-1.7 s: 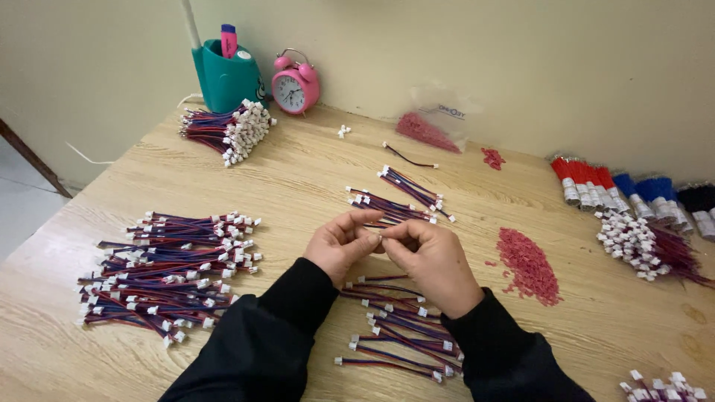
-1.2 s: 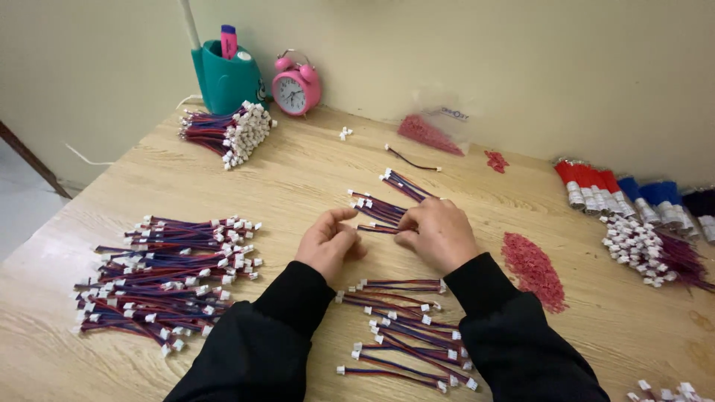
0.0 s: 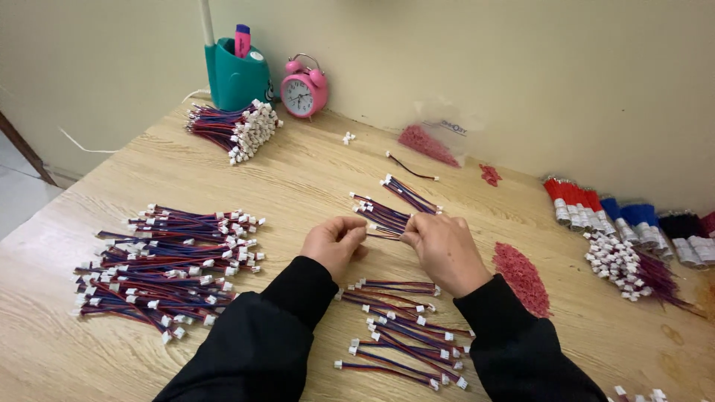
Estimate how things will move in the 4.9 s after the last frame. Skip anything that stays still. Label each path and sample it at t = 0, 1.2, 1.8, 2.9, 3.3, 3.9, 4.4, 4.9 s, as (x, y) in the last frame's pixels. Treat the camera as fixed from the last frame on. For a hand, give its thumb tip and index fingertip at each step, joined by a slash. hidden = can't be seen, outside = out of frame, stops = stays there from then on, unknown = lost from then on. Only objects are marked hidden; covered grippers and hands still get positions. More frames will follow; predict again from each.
short red-blue cable with white connectors: (397, 238) (391, 240) (393, 246) (393, 246) (393, 247) (394, 247) (391, 248) (374, 230)
right hand: (401, 237)/(408, 239) (509, 274)/(497, 269) (469, 290)/(470, 287) (469, 289)/(470, 286) (512, 262)/(512, 262) (503, 304)/(502, 298) (490, 277)/(493, 275) (382, 240)/(378, 230)

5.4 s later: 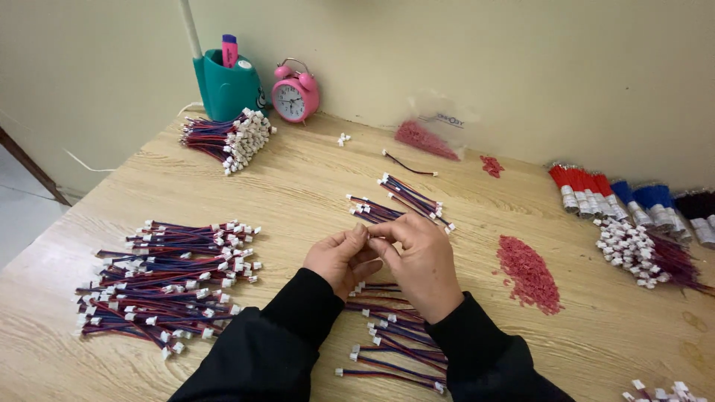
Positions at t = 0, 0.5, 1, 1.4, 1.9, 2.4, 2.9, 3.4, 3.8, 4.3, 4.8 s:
short red-blue cable with white connectors: (371, 234) (372, 237) (373, 237) (389, 246) (388, 281) (388, 281) (388, 281) (356, 273) (388, 242) hidden hidden
short red-blue cable with white connectors: hidden hidden hidden hidden (388, 226) (388, 226) (370, 224) (368, 225) (386, 255) (381, 252) (377, 245)
left hand: (363, 227)/(371, 236) (363, 228)/(371, 239) (366, 228)/(374, 239) (370, 230)/(371, 240) (346, 232)/(349, 224) (355, 219)/(354, 214) (340, 224)/(339, 217) (343, 226)/(344, 224) (365, 239)/(370, 234) (374, 241)/(379, 243) (369, 235)/(371, 232)
right hand: (370, 239)/(367, 232) (368, 239)/(366, 237) (377, 240)/(369, 233) (399, 238)/(396, 231) (455, 275)/(457, 270) (461, 268)/(458, 261) (445, 264)/(439, 257) (356, 276)/(362, 271) (392, 246)/(396, 245) (384, 246)/(386, 247) (391, 251)/(391, 249)

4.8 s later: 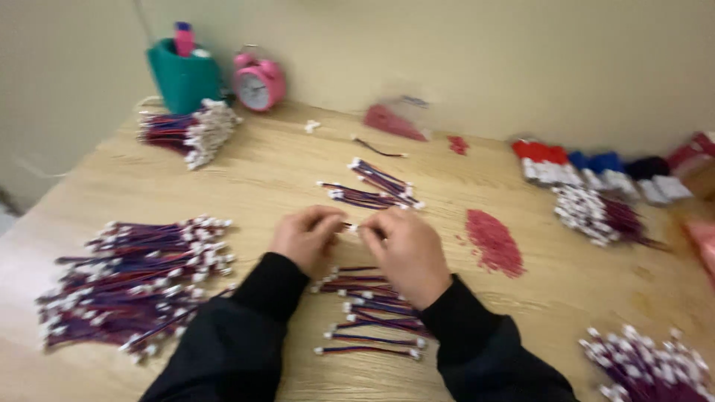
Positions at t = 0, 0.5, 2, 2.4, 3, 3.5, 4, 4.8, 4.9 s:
left hand: (342, 219)/(344, 216) (329, 216)/(331, 215) (330, 222)/(335, 215) (335, 223)/(338, 218) (342, 221)/(341, 210) (353, 229)/(349, 213) stops
right hand: (362, 231)/(362, 229) (472, 243)/(471, 239) (434, 222)/(436, 217) (428, 215)/(432, 220) (362, 238)/(358, 223) (357, 229)/(354, 225) stops

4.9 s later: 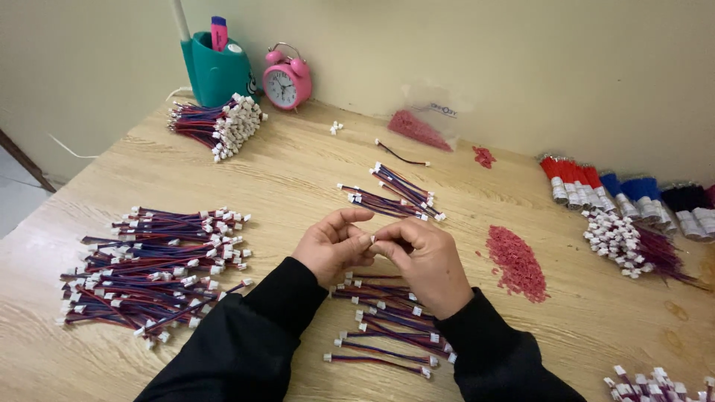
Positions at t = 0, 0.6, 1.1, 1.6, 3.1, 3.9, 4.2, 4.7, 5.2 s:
short red-blue cable with white connectors: (373, 239) (374, 246) (384, 273) stops
short red-blue cable with white connectors: hidden hidden (380, 207) (385, 235) (382, 237) (384, 240) (382, 232) (359, 227) (360, 232)
left hand: (371, 239)/(370, 217) (373, 247)/(376, 226) (356, 245)/(365, 229) (352, 223)/(355, 220) (350, 223)/(351, 219) (356, 226)/(357, 223) (353, 223)/(354, 223) (349, 218)/(345, 209) (355, 223)/(352, 210)
right hand: (374, 240)/(374, 235) (375, 250)/(372, 241) (388, 213)/(394, 213) (409, 228)/(411, 228) (486, 270)/(492, 273) (397, 227)/(399, 222) (396, 221)/(404, 220) (369, 230)/(362, 223) (359, 231)/(356, 227)

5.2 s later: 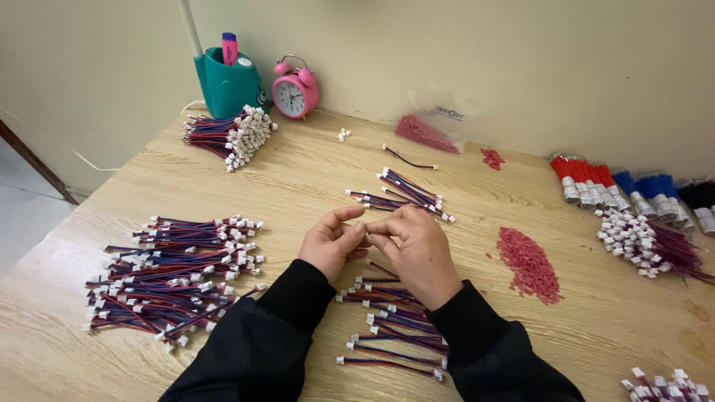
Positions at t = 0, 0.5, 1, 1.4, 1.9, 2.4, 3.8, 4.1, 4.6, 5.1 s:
short red-blue cable with white connectors: (369, 234) (365, 235) (366, 234) (373, 237) (381, 261) stops
short red-blue cable with white connectors: hidden hidden hidden hidden (393, 208) (390, 230) (380, 229) (375, 228) (378, 234) (376, 237)
left hand: (365, 227)/(361, 214) (364, 226)/(362, 213) (361, 223)/(359, 209) (370, 229)/(368, 210) (364, 241)/(363, 212) (364, 227)/(366, 224) (373, 237)/(371, 224) (370, 233)/(369, 224) (373, 235)/(367, 220) (372, 238)/(366, 219)
right hand: (368, 233)/(365, 230) (364, 237)/(363, 232) (371, 234)/(366, 229) (372, 238)/(369, 233) (404, 218)/(410, 215) (412, 232)/(418, 229) (389, 229)/(384, 221) (379, 232)/(378, 228) (378, 236)/(375, 226) (374, 236)/(369, 232)

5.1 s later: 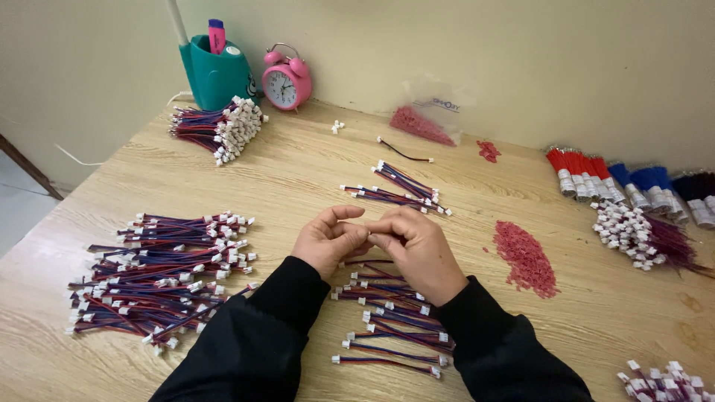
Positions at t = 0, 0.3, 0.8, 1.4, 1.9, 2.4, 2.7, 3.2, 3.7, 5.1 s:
short red-blue cable with white connectors: (370, 233) (371, 232) (372, 234) (369, 231) (372, 234) (400, 261) stops
short red-blue cable with white connectors: hidden hidden hidden hidden hidden (385, 198) (387, 201) (387, 222) (388, 231) (388, 234)
left hand: (366, 234)/(359, 214) (366, 233)/(362, 213) (370, 235)/(366, 217) (365, 231)/(361, 211) (371, 234)/(370, 213) (374, 246)/(377, 244) (361, 236)/(368, 222) (363, 221)/(357, 206) (352, 224)/(353, 218) (356, 225)/(358, 220)
right hand: (368, 232)/(363, 228) (370, 233)/(368, 224) (367, 236)/(367, 227) (369, 233)/(369, 225) (379, 237)/(375, 230) (405, 206)/(403, 198) (401, 204)/(405, 201) (394, 229)/(397, 227) (527, 260)/(515, 253) (482, 302)/(483, 299)

